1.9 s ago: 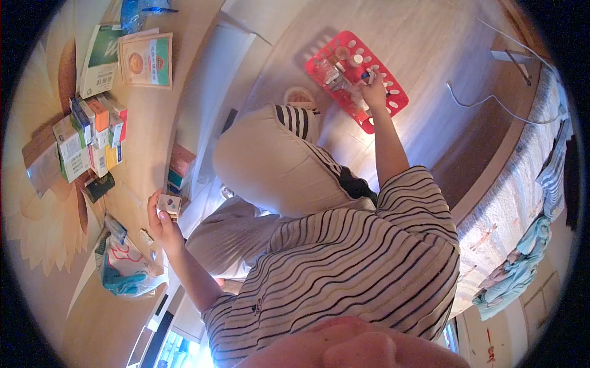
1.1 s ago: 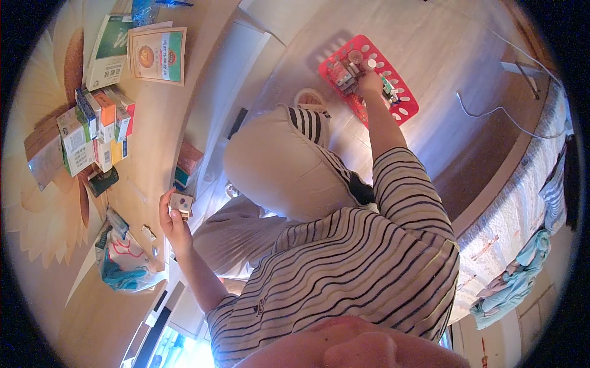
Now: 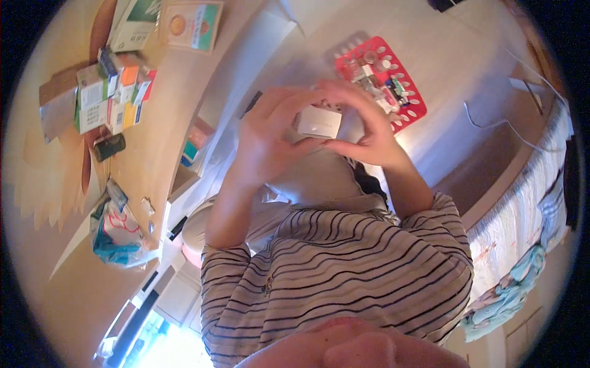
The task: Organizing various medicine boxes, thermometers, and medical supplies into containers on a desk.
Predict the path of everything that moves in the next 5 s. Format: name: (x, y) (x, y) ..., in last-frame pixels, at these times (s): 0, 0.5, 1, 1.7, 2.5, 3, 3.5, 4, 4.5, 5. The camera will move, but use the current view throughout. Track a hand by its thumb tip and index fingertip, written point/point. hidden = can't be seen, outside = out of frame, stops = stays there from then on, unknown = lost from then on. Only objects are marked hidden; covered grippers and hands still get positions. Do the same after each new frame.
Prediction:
small white medicine box: (319, 122) (402, 83) hidden hidden hidden hidden hidden hidden hidden hidden
blue and clear plastic packet: (117, 194) (117, 194) (117, 194) (117, 194) (117, 194) (117, 194) (118, 194) (121, 195) (130, 189) (133, 190)
left hand: (318, 138)/(315, 94) (191, 175)/(187, 167) (187, 200)/(185, 194) (160, 186)/(154, 180) (131, 179)/(128, 175) (135, 192)/(130, 197) (137, 197)/(128, 204) (129, 196)/(107, 197) (122, 195)/(119, 191) (124, 202)/(123, 184)
right hand: (332, 134)/(334, 90) (401, 79)/(411, 83) (401, 76)/(410, 79) (396, 66)/(393, 62) (120, 151)/(119, 146) (110, 153)/(107, 147) (125, 199)/(120, 197) (130, 198)/(118, 184) (253, 13)/(245, 10) outside

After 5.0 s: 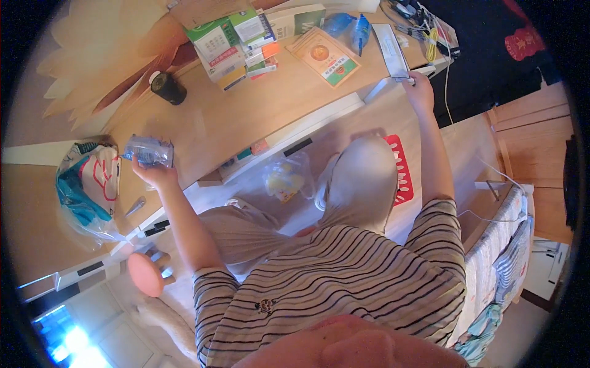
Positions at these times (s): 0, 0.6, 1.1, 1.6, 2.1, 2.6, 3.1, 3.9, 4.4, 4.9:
blue and clear plastic packet: (148, 152) (145, 152) (147, 146) (147, 150) (208, 130) (391, 140) (369, 165) (364, 158) (365, 166) (359, 163)
pair of blue plastic packets: (348, 29) (346, 28) (345, 21) (347, 28) (465, 139) (416, 197) (390, 184) (391, 174) (390, 180) (400, 180)
flat white black-edged pouches: (392, 52) (398, 63) stops
left hand: (134, 154)/(141, 138) (131, 156)/(134, 142) (133, 147)/(138, 134) (131, 153)/(137, 138) (198, 133)/(205, 105) (407, 140)/(395, 132) (377, 157)/(366, 157) (375, 151)/(363, 151) (376, 161)/(363, 155) (370, 159)/(358, 154)
right hand: (404, 79)/(411, 73) (347, 35)/(359, 38) (341, 10)/(343, 15) (354, 12)/(351, 15) (465, 150)/(464, 140) (414, 202)/(415, 194) (386, 199)/(392, 182) (398, 180)/(400, 173) (395, 188)/(400, 181) (383, 167)/(383, 158)

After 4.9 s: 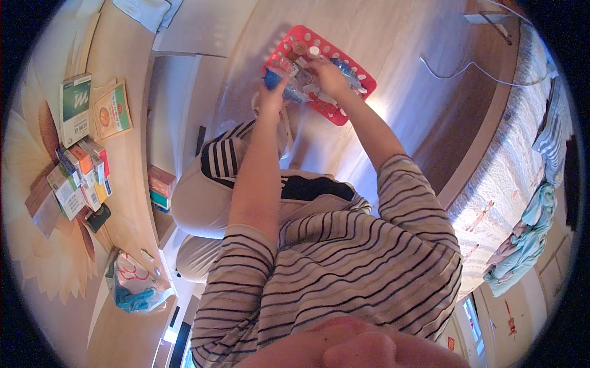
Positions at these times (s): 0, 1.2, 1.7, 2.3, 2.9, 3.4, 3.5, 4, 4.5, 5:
red plastic basket: (318, 75) (318, 75) (318, 75) (318, 75) (318, 75) (318, 75) (318, 75) (318, 75) (317, 72) (307, 89)
blue and clear plastic packet: (285, 86) (305, 62) (297, 58) (299, 57) stops
orange and green plaster packets: (112, 109) (112, 109) (112, 109) (119, 101) (340, 21) (333, 77) (328, 81) (325, 84) (314, 93) (314, 93)
left hand: (287, 78)/(275, 78) (293, 76)/(293, 68) (149, 56)/(146, 46) (171, 200)/(170, 194) (193, 195)/(193, 188) (198, 196)/(197, 188) (199, 193)/(200, 187) (204, 199)/(204, 192) (208, 204)/(208, 198) (227, 215)/(227, 208)
right hand: (315, 71)/(308, 61) (314, 75)/(313, 52) (274, 71)/(268, 59) (133, 100)/(128, 67) (351, 33)/(355, 21) (343, 87)/(347, 78) (335, 92)/(342, 81) (317, 94)/(315, 79) (304, 33)/(306, 25) (286, 15)/(290, 12)

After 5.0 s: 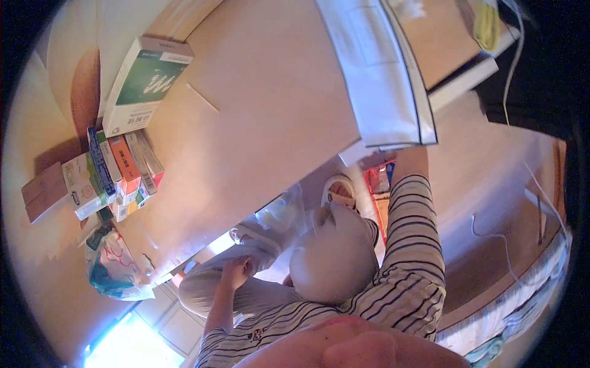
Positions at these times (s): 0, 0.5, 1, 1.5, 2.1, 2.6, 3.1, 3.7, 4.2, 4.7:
red plastic basket: (381, 193) (388, 197) (398, 194) (391, 240) stops
flat white black-edged pouches: (383, 69) (383, 69) (383, 69) (383, 69) (403, 16) (378, 103) (504, 181) (415, 192) (400, 182) hidden
left hand: (249, 264)/(252, 258) (255, 264)/(257, 259) (252, 263)/(255, 255) (256, 258)/(257, 250) (215, 287)/(214, 279) (203, 263)/(201, 259) (204, 251)/(204, 244) (187, 258)/(186, 250) (193, 267)/(192, 260) (193, 272)/(193, 264)
right hand: (405, 108)/(410, 106) (402, 94)/(405, 92) (411, 101)/(414, 98) (297, 152)/(297, 139) (394, 42)/(430, 34) (348, 163)/(387, 105) (488, 203)/(498, 190) (417, 212)/(425, 199) (393, 207)/(412, 193) (410, 195)/(421, 182)

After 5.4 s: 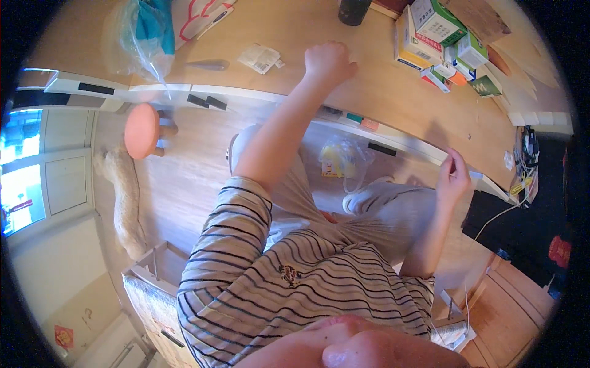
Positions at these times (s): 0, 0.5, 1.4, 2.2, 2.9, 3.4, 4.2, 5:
dark green canister and white bottle: (353, 10) (353, 10) (353, 10) outside (382, 9) (391, 24) stops
white and blue digital thermometer: (217, 20) (217, 20) (217, 20) (217, 20) (217, 20) (217, 20) (219, 21) (226, 48)
left hand: (351, 65)/(340, 61) (329, 57)/(322, 52) (353, 13)/outside outside (387, 0)/outside (362, 21)/outside (217, 27)/(212, 22) (226, 61)/(225, 48)
right hand: (451, 156)/(451, 149) (437, 154)/(435, 145) (442, 149)/(442, 139) (437, 149)/(437, 143) (443, 148)/(441, 140) (442, 150)/(440, 143) (438, 147)/(436, 140) (434, 147)/(432, 140)

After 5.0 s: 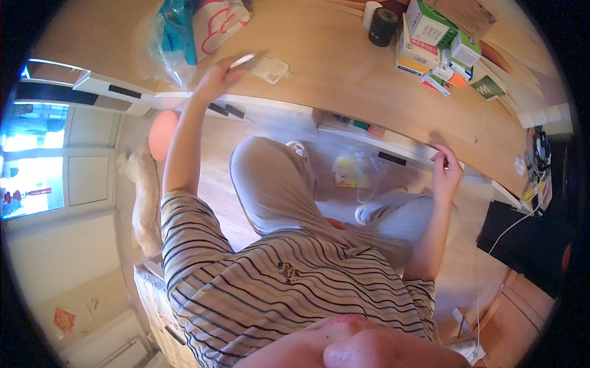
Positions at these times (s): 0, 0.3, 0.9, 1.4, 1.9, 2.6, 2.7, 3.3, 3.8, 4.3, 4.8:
white and blue digital thermometer: (242, 62) (339, 76) (416, 96) (433, 94) (473, 119) (450, 125) (450, 125) (482, 131) (454, 116) (475, 126) (463, 124)
clear plastic thermometer case: (236, 74) (345, 96) (412, 116) (424, 113) (419, 124) (422, 125) (421, 126) (399, 96) (403, 105) (412, 117) (414, 134)
thin glass thermometer: hidden hidden hidden hidden hidden hidden hidden (458, 118) (418, 127) (412, 149) (406, 163)
small clear case cap: hidden (354, 89) (412, 113) (425, 114) stops
left hand: (242, 74)/(242, 62) (336, 88)/(346, 88) (402, 106)/(409, 126) (419, 106)/(424, 125) (417, 140)/(420, 141) (413, 122)/(418, 139) (413, 125)/(416, 139) (402, 120)/(394, 115) (408, 132)/(403, 124) (412, 148)/(405, 136) (410, 165)/(405, 150)
right hand: (439, 151)/(436, 145) (412, 138)/(413, 125) (450, 111)/(449, 112) (425, 116)/(434, 109) (478, 122)/(477, 115) (426, 130)/(424, 126) (425, 132)/(423, 127) (474, 121)/(471, 119) (441, 115)/(433, 116) (502, 138)/(483, 122) (484, 126)/(470, 120)

